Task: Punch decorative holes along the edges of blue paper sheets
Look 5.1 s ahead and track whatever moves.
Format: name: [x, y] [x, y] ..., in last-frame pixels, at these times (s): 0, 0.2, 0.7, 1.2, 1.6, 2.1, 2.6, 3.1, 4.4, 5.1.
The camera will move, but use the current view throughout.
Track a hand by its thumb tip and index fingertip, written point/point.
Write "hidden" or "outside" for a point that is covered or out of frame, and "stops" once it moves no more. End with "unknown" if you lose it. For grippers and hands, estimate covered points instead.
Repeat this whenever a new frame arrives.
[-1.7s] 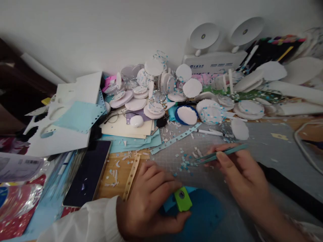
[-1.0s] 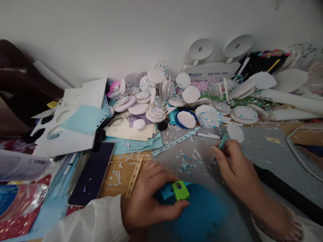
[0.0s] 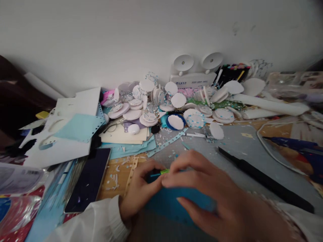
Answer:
small green hole punch: [165, 173] [168, 178] [179, 174] [180, 173] [179, 173] [180, 175] [180, 178] [180, 179] [178, 180] [174, 182]
left hand: [168, 174]/[166, 176] [167, 172]/[167, 175] [163, 167]/[165, 179] [165, 174]/[171, 173] [167, 175]/[172, 172] [168, 178]/[173, 173] [168, 178]/[174, 173] [169, 181]/[175, 176] [170, 175]/[179, 168] [176, 192]/[177, 174]

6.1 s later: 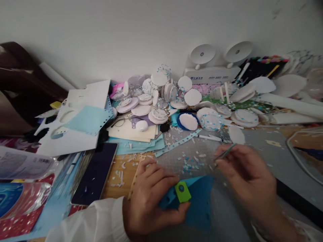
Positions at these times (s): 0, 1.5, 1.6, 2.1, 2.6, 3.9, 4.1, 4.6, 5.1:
small green hole punch: [183, 192] [182, 199] [182, 200] [181, 199] [182, 199] [186, 193] [185, 190] [183, 187] [185, 192]
teal tweezers: [225, 153] [215, 189] [215, 192] [233, 165] [218, 155] [203, 166] [202, 167] [219, 170] [226, 196]
left hand: [186, 198]/[184, 184] [184, 203]/[179, 195] [184, 203]/[179, 196] [185, 201]/[178, 193] [185, 201]/[179, 196] [189, 202]/[187, 185] [190, 201]/[187, 183] [189, 196]/[185, 179] [190, 202]/[186, 182]
right hand: [215, 158]/[219, 152] [200, 195]/[198, 191] [199, 196]/[197, 193] [212, 170]/[210, 167] [213, 158]/[210, 157] [198, 167]/[195, 168] [199, 168]/[196, 167] [211, 173]/[207, 173] [208, 194]/[203, 193]

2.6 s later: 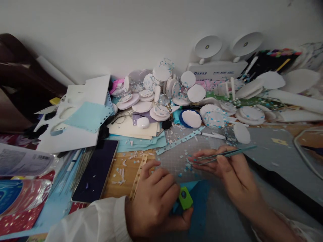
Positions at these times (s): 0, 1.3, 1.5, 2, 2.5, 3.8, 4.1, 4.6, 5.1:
small green hole punch: [185, 198] [189, 192] [188, 189] [187, 185] [188, 191] [189, 193] [190, 194] [188, 192] [190, 198]
teal tweezers: [225, 154] [208, 165] [208, 166] [226, 170] [235, 198] [229, 194] [223, 179] [217, 167] [216, 158]
left hand: [189, 200]/[182, 195] [192, 201]/[190, 183] [193, 200]/[191, 182] [192, 195]/[189, 178] [194, 201]/[189, 181] [195, 202]/[188, 183] [196, 201]/[190, 183] [193, 198]/[190, 185] [196, 204]/[193, 187]
right hand: [218, 157]/[216, 156] [202, 167]/[199, 167] [204, 167]/[201, 166] [216, 173]/[213, 172] [213, 194]/[209, 193] [210, 194]/[209, 195] [210, 182]/[208, 186] [213, 166]/[212, 173] [209, 162]/[203, 160]

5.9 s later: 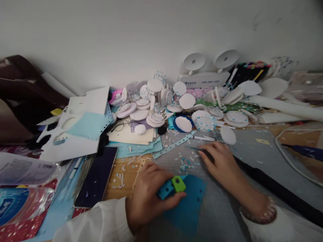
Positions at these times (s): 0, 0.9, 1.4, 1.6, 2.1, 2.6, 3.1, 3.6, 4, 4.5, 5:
small green hole punch: [178, 184] [200, 194] [195, 198] [192, 195] [190, 191] [186, 187] [182, 184] [181, 184] [187, 187] [184, 190] [180, 191]
bright blue paper sheet: [186, 202] [189, 225] [186, 227] [184, 224] [183, 220] [179, 221] [177, 218] [175, 218] [182, 220] [182, 213] [187, 205]
left hand: [185, 192]/[178, 180] [176, 187]/[173, 198] [175, 186]/[178, 197] [173, 185]/[175, 198] [171, 186]/[172, 185] [201, 218]/[179, 186] [199, 209]/[176, 185] [191, 219]/[173, 187] [175, 193]/[167, 197] [186, 216]/[176, 194] [181, 202]/[182, 182]
right hand: [201, 151]/[199, 150] [193, 212]/[188, 181] [191, 221]/[183, 193] [187, 218]/[180, 188] [184, 203]/[188, 196] [191, 196]/[182, 189] [183, 190]/[182, 188] [179, 197]/[175, 185] [183, 203]/[178, 181] [182, 196]/[182, 189] [194, 186]/[189, 186]

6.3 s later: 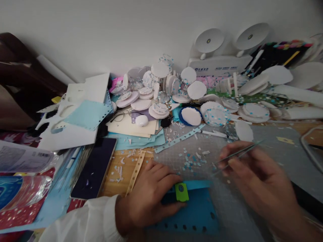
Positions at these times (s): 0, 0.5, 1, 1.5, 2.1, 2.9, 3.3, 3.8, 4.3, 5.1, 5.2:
small green hole punch: [182, 192] [183, 194] [183, 194] [183, 193] [186, 205] [169, 199] [174, 214] [176, 171] [176, 176] [178, 181] [180, 184]
bright blue paper sheet: [192, 208] [191, 211] [191, 212] [192, 210] [201, 215] [211, 230] outside [217, 219] [213, 210] [208, 212] [208, 214]
teal tweezers: [240, 152] [215, 177] [215, 182] [211, 173] [215, 156] [207, 143] stops
left hand: [186, 203]/[184, 182] [187, 202]/[185, 185] [188, 203]/[184, 185] [189, 202]/[186, 183] [192, 216]/[190, 193] [159, 197]/[162, 192] [169, 204]/[187, 214] [174, 166]/[178, 173] [183, 186]/[181, 176] [189, 198]/[184, 179] [190, 202]/[186, 182]
right hand: [228, 158]/[228, 153] [199, 182]/[200, 181] [197, 185]/[196, 185] [200, 174]/[202, 178] [210, 157]/[205, 157] [236, 176]/[210, 172] [231, 208]/[237, 220] [203, 177]/[204, 188] [205, 175]/[204, 183] [208, 183]/[206, 186] [206, 184]/[204, 187]

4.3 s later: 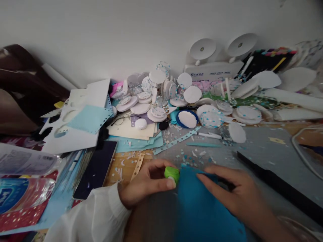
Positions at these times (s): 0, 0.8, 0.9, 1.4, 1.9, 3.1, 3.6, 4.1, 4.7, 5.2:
small green hole punch: [172, 175] [175, 180] [176, 183] [175, 181] [176, 183] [171, 180] [172, 180] [171, 180] [172, 177] [167, 167]
bright blue paper sheet: [207, 207] [201, 209] [202, 210] [201, 212] [200, 212] [194, 201] [185, 187] [185, 190] [193, 192] [209, 186]
left hand: [178, 184]/[177, 176] [185, 196]/[180, 178] [186, 200]/[182, 181] [185, 198]/[181, 179] [185, 199]/[181, 181] [181, 190]/[174, 177] [182, 191]/[176, 174] [183, 191]/[179, 175] [181, 192]/[178, 175] [167, 174]/[171, 160]
right hand: [200, 174]/[199, 182] [202, 182]/[200, 184] [200, 183]/[198, 186] [199, 183]/[197, 186] [198, 183]/[195, 186] [186, 192]/[177, 162] [174, 200]/[169, 176] [172, 197]/[169, 178] [190, 175]/[194, 183] [204, 165]/[202, 158]

